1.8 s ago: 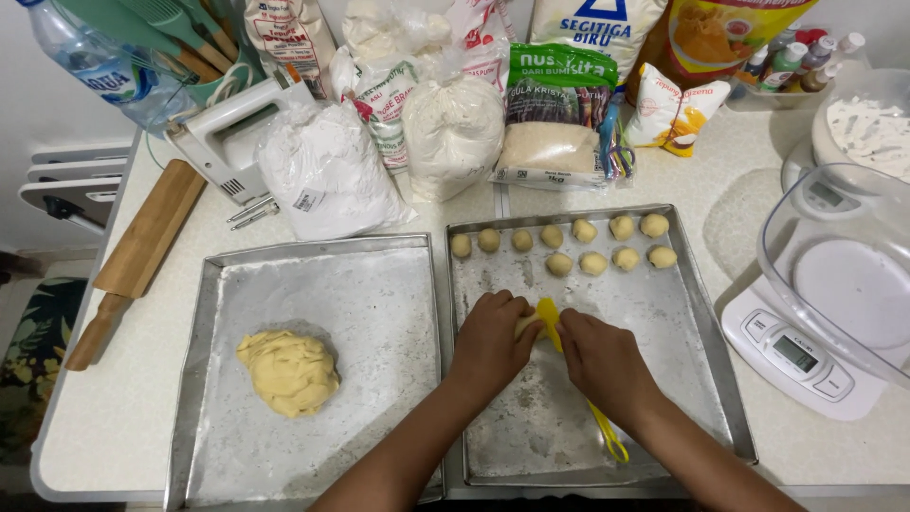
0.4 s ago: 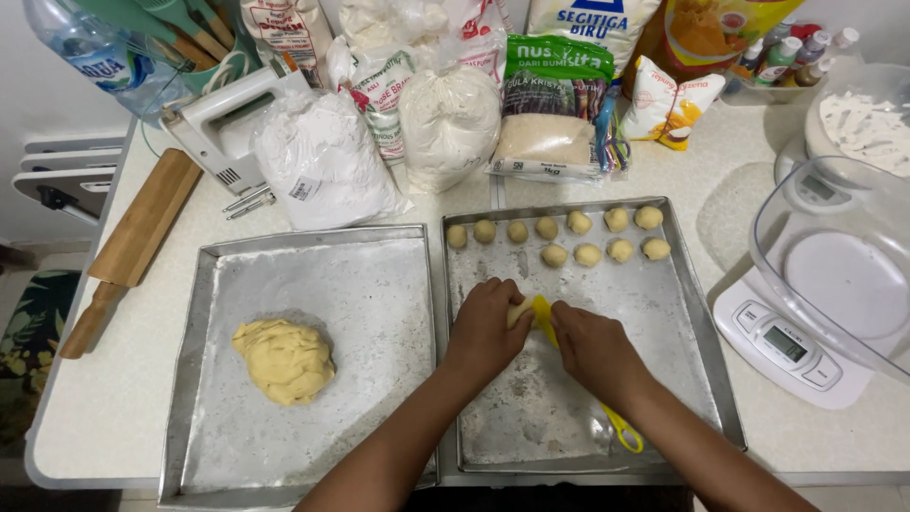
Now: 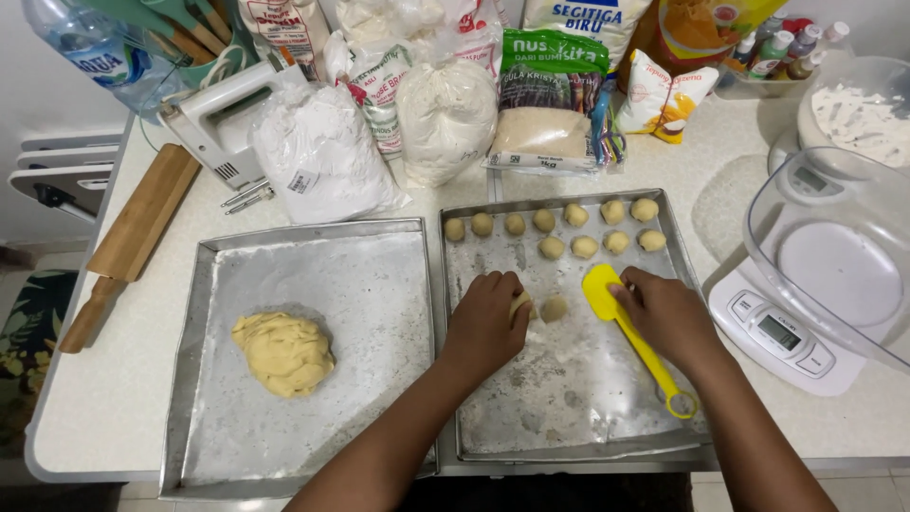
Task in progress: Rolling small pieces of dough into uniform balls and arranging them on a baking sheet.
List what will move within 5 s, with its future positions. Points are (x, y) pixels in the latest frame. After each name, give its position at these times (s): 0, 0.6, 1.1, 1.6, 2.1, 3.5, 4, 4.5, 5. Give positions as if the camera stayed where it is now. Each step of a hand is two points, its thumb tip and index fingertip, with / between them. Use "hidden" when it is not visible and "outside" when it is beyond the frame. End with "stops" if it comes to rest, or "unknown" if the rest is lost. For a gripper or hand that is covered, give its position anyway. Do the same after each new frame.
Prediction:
yellow plastic spatula: (637, 341) (640, 362) stops
long strip of dough: (518, 307) (517, 326) stops
small dough ball: (553, 309) (557, 299) (526, 271) (613, 243) (850, 275) (857, 280) (857, 280) (853, 270) (521, 271)
left hand: (526, 306)/(518, 298) (527, 286)/(523, 274) (536, 292)/(528, 259) (536, 292)/(533, 265) (527, 301)/(533, 289) (526, 297)/(528, 294) (526, 298)/(529, 295) (527, 295)/(528, 283) (518, 279)/(511, 248)
right hand: (617, 292)/(624, 299) (559, 310)/(550, 286) (536, 279)/(540, 265) (629, 250)/(632, 217) (861, 277)/(884, 264) (593, 296)/(584, 289) (641, 266)/(635, 257) (839, 272)/(860, 251) (521, 281)/(514, 255)

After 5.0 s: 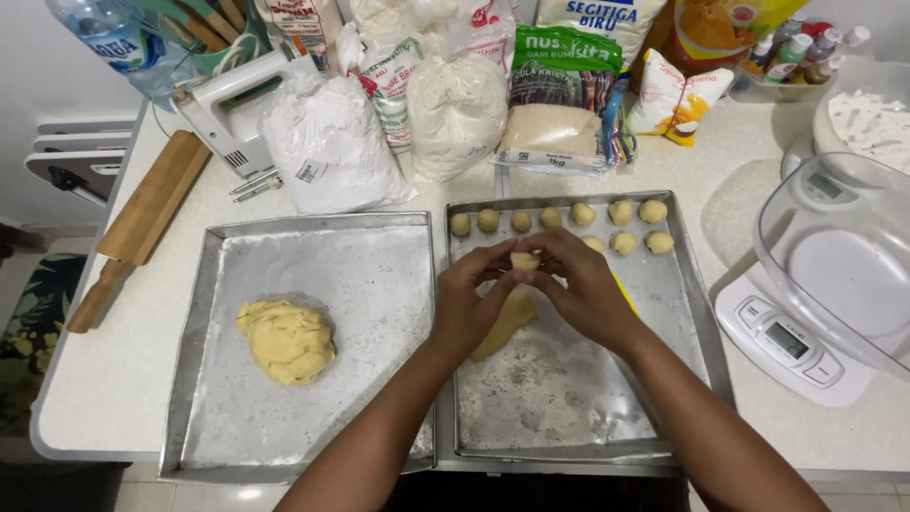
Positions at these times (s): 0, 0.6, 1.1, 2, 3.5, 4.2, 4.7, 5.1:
left hand: (522, 270)/(515, 239) (517, 269)/(513, 261) (523, 273)/(517, 260) (521, 277)/(512, 268) stops
right hand: (525, 273)/(519, 246) (537, 261)/(527, 250) (524, 279)/(539, 258) (513, 282)/(513, 258) (519, 278)/(520, 246) (525, 271)/(535, 256) (533, 264)/(534, 255) (532, 264)/(528, 247)

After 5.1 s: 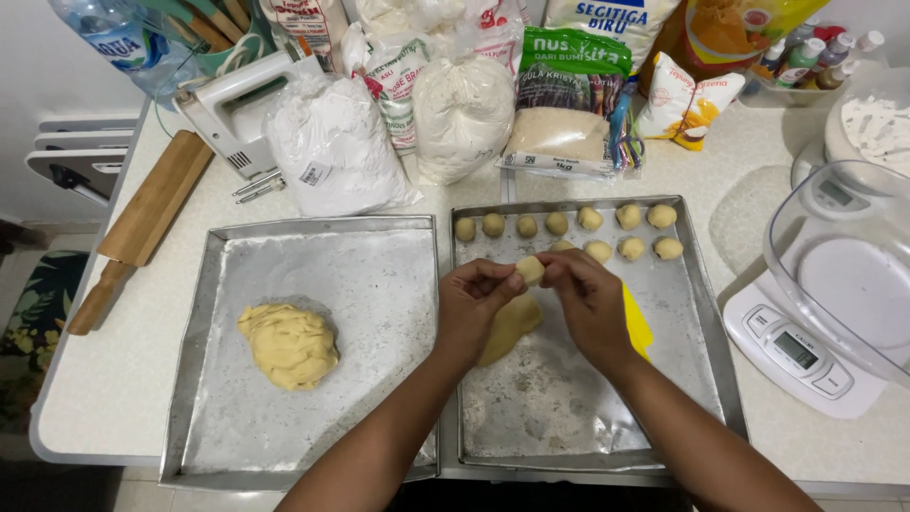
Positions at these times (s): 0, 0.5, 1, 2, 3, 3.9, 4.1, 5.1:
long strip of dough: (510, 326) (510, 326) (510, 326) (510, 326) (543, 290) (626, 334) (629, 341) (606, 341)
small dough ball: (529, 269) (589, 225) (526, 252) stops
left hand: (524, 277)/(517, 272) (519, 280)/(523, 266) (495, 275)/(506, 265) (503, 284)/(513, 278) (554, 308)/(539, 270) (629, 370)/(606, 386) (623, 378)/(611, 397) (568, 379)/(619, 373)
right hand: (540, 273)/(536, 256) (583, 240)/(582, 226) (543, 258)/(534, 245) (535, 267)/(532, 248) (554, 303)/(560, 247) (719, 209)/(684, 270) (718, 211)/(689, 279) (686, 275)/(651, 224)

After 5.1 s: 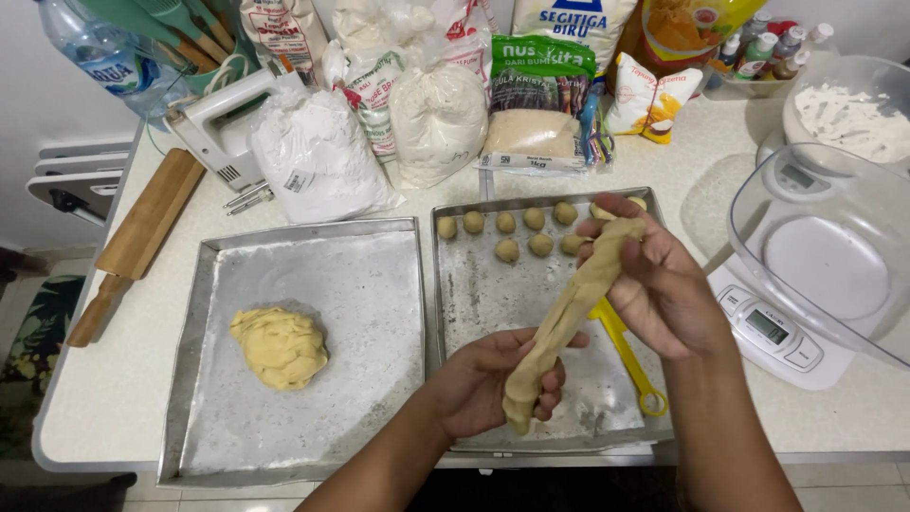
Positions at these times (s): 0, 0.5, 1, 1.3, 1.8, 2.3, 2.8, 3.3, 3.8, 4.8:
yellow plastic spatula: (620, 341) (620, 341) (620, 341) (620, 341) (620, 341) (619, 341) (621, 335) (583, 337) (570, 330) (584, 310)
long strip of dough: (569, 316) (584, 330) (586, 328) (602, 332) (518, 311) (519, 311) (522, 310) (503, 317) stops
left hand: (536, 354)/(586, 348) (571, 348)/(572, 386) (550, 352)/(555, 392) (556, 365)/(568, 407) (508, 334)/(494, 327) (497, 338)/(486, 324) (512, 332)/(497, 317) (550, 310)/(544, 304) stops
right hand: (634, 248)/(606, 206) (706, 200)/(660, 269) (695, 207)/(657, 256) (724, 200)/(693, 217) (554, 290)/(550, 275) (585, 289)/(580, 271) (594, 309)/(604, 274) (572, 303)/(572, 300) (562, 295)/(558, 300) (564, 275)/(560, 270)

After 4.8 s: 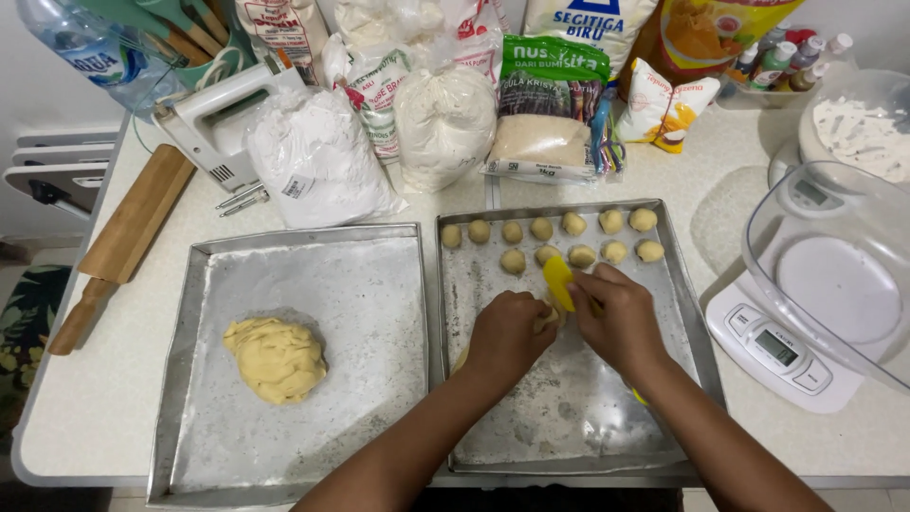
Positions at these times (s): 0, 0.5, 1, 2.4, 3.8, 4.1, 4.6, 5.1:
yellow plastic spatula: (596, 331) (579, 346) (587, 357) (644, 382) (580, 354) (593, 366) (644, 360) (643, 340)
long strip of dough: (509, 334) (508, 330) (505, 331) (476, 339) (477, 336) (474, 338) (468, 344) hidden
small dough piece: hidden hidden hidden hidden hidden hidden (563, 306) (526, 269)
left hand: (554, 328)/(546, 318) (555, 327)/(543, 315) (555, 322)/(542, 313) (561, 322)/(567, 301) (563, 328)/(555, 323) (557, 325)/(552, 320) (562, 307)/(560, 286) (527, 274)/(517, 275)
right hand: (573, 290)/(569, 285) (566, 313)/(565, 315) (580, 323)/(574, 329) (564, 325)/(555, 288) (573, 313)/(566, 311) (583, 325)/(573, 326) (624, 313)/(630, 295) (530, 274)/(535, 255)

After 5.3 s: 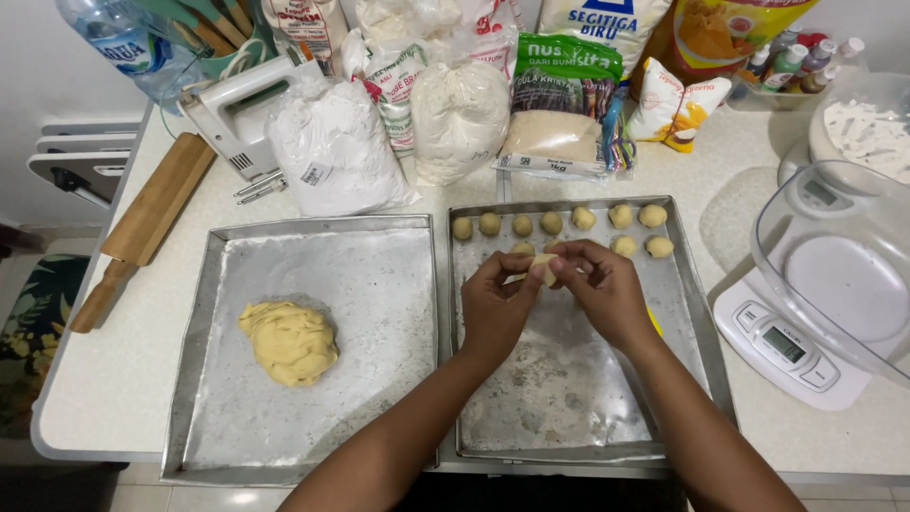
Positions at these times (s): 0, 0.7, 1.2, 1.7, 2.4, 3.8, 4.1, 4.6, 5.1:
small dough piece: (545, 269) (560, 266) (564, 272) (563, 274) (566, 271) (563, 281) (569, 287) (559, 291) (555, 281)
left hand: (540, 267)/(531, 270) (550, 273)/(542, 264) (544, 271)/(550, 263) (556, 272)/(550, 263) (554, 270)/(544, 262) (555, 276)/(549, 264) (554, 273)/(556, 266) stops
right hand: (553, 262)/(552, 250) (555, 274)/(570, 260) (575, 264)/(588, 247) (574, 268)/(587, 254) (572, 269)/(588, 256) (564, 271)/(564, 266) (574, 266)/(563, 265) (567, 275)/(559, 274) (560, 273)/(557, 259)

